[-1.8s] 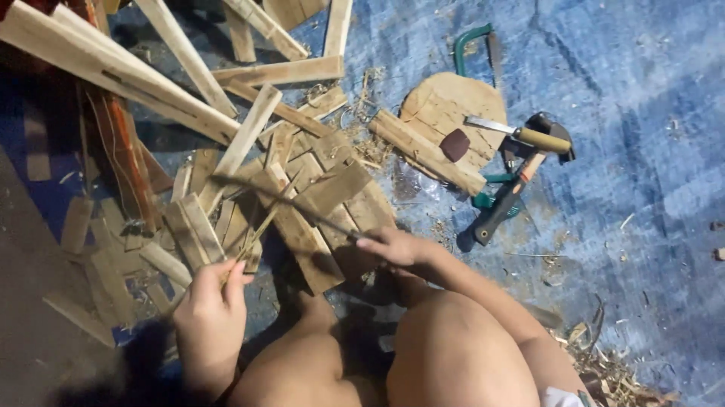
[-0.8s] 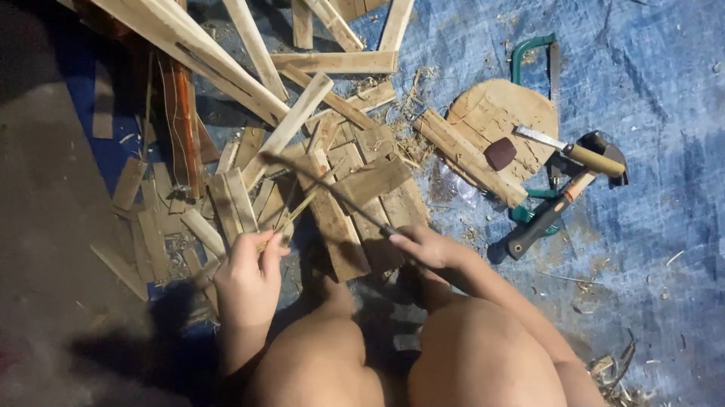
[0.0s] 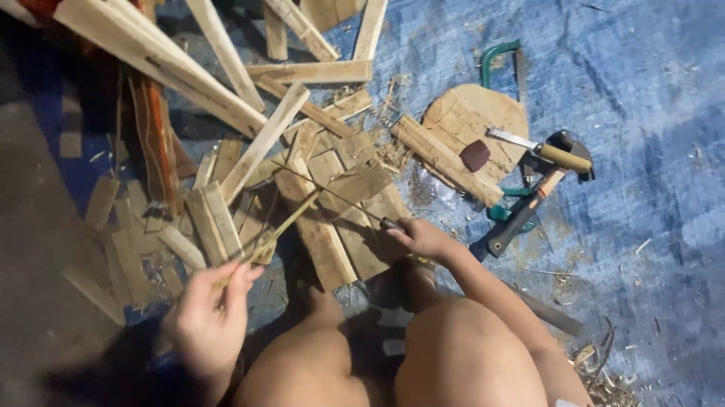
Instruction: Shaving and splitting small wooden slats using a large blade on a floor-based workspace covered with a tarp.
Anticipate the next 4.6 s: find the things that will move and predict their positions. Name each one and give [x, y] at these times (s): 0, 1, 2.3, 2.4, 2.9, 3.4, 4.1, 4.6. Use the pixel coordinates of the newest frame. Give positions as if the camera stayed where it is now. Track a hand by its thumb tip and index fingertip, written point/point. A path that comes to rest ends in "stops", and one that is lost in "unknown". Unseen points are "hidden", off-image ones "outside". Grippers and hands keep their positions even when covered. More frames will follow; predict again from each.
long curved machete: [349, 203] [381, 196] [378, 188] [378, 190] [389, 181] [378, 196] [352, 230] [356, 231]
thin wooden stick: [272, 237] [254, 236] [284, 220] [290, 215] [290, 223] [308, 206] [339, 174] [341, 173]
left hand: [245, 271]/[237, 270] [210, 289]/[221, 284] [236, 278]/[230, 273] [240, 270]/[233, 266] [241, 280]/[237, 271] [281, 254]/[282, 263] [312, 238]/[317, 247] [310, 243]/[310, 247]
right hand: [392, 234]/[401, 238] [406, 224]/[415, 225] [411, 223]/[418, 229] [413, 224]/[422, 230] [417, 222]/[423, 235] [408, 231]/[418, 241] [394, 252]/[400, 246] [401, 248]/[412, 233]

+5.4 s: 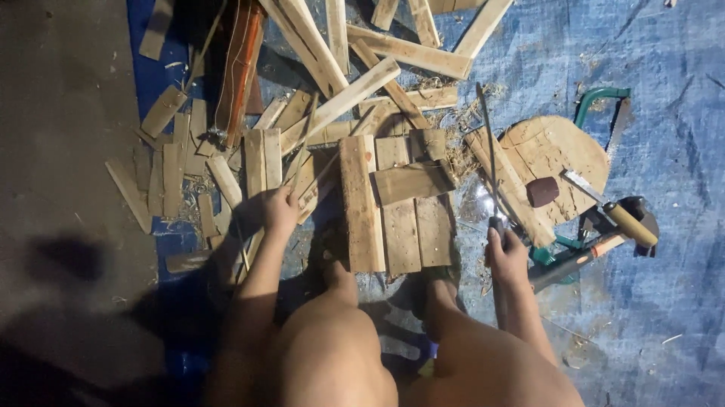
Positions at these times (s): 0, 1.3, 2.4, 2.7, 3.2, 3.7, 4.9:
long curved machete: [494, 181] [483, 196] [450, 184] [458, 182] [444, 178] [449, 175] [451, 170]
short flat wooden slat: [415, 182] [414, 152] stops
left hand: [295, 194]/[292, 191] [393, 171]/[384, 160] [399, 169]/[394, 164] stops
right hand: [490, 230]/[489, 241] [487, 241]/[474, 254] [461, 230]/[454, 237] [469, 228]/[463, 237] [453, 217]/[451, 231] [457, 216]/[454, 235] [460, 211]/[455, 230]

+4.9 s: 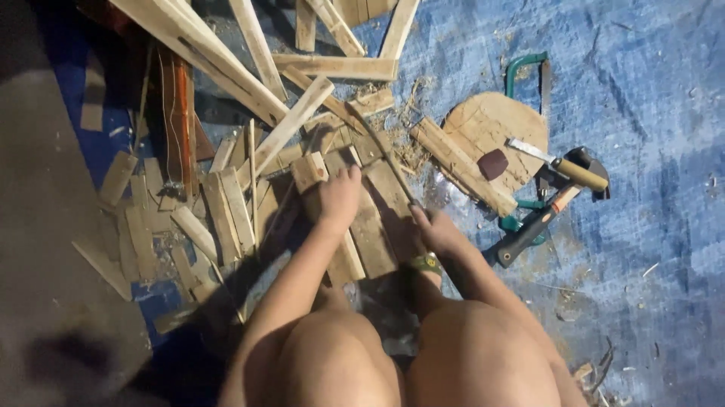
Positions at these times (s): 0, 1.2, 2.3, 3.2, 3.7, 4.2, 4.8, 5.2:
long curved machete: [398, 173] [440, 149] [410, 171] [402, 159] [401, 171] [396, 173] [439, 124] [395, 178]
right hand: [415, 208]/[418, 227] [445, 206]/[438, 217] [420, 221]/[423, 226] [423, 208]/[426, 207] [416, 212]/[418, 225] [412, 212]/[418, 225] [444, 191]/[439, 210] [407, 213]/[413, 226]

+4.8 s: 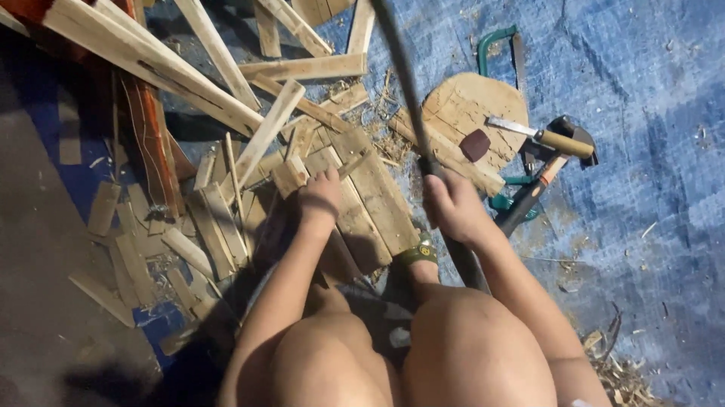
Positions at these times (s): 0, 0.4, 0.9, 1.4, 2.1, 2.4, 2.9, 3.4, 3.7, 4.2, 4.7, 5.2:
long curved machete: [415, 113] [381, 172] [395, 123] [380, 172] [382, 171] [383, 173] [388, 171] [393, 174] [386, 164] [383, 168] [384, 174] [386, 130]
right hand: [426, 181]/[425, 200] [397, 205]/[405, 218] [415, 190]/[414, 206] [395, 206]/[404, 219] [398, 211]/[408, 216] [396, 213]/[411, 208] [407, 209]/[417, 222] [409, 209]/[417, 224] [413, 203]/[419, 213] [403, 201]/[409, 222] [405, 204]/[412, 217] [410, 189]/[415, 194]

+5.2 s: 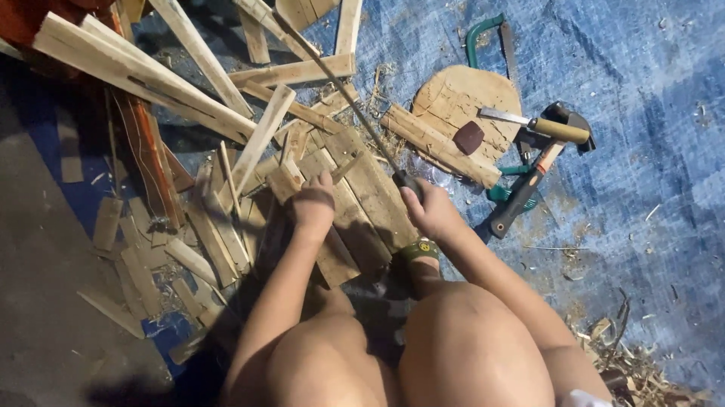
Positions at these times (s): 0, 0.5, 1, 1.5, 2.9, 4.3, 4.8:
long curved machete: [372, 133] [374, 167] [375, 177] [374, 173] [381, 140] [372, 175] [391, 160]
right hand: [399, 190]/[406, 195] [397, 202]/[409, 215] [398, 210]/[406, 227] [395, 211]/[404, 226] [406, 202]/[416, 211] [396, 215]/[411, 225] [406, 202]/[414, 216]

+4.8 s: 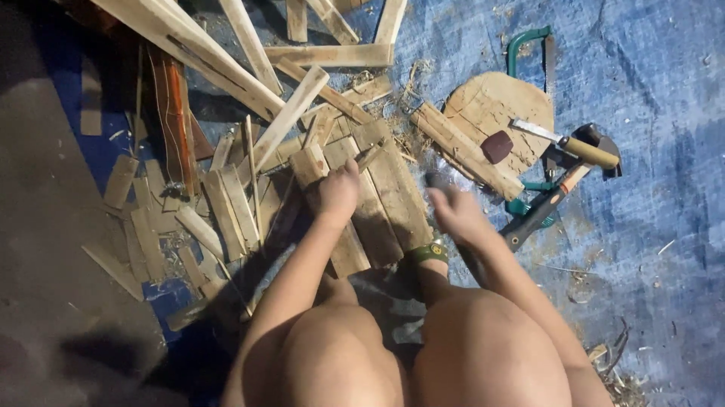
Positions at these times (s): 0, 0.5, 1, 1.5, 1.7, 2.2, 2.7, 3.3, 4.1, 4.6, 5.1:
long curved machete: [424, 153] [399, 165] [412, 118] [397, 166] [398, 164] [400, 170] [453, 126] [398, 170] stops
right hand: [434, 196]/[437, 212] [415, 208]/[425, 223] [430, 187]/[434, 203] [415, 205]/[425, 219] [418, 205]/[428, 223] [420, 210]/[428, 230] [455, 190]/[451, 203] [417, 206]/[426, 217] [413, 207]/[422, 217] [422, 211]/[429, 225] [413, 207]/[423, 224]

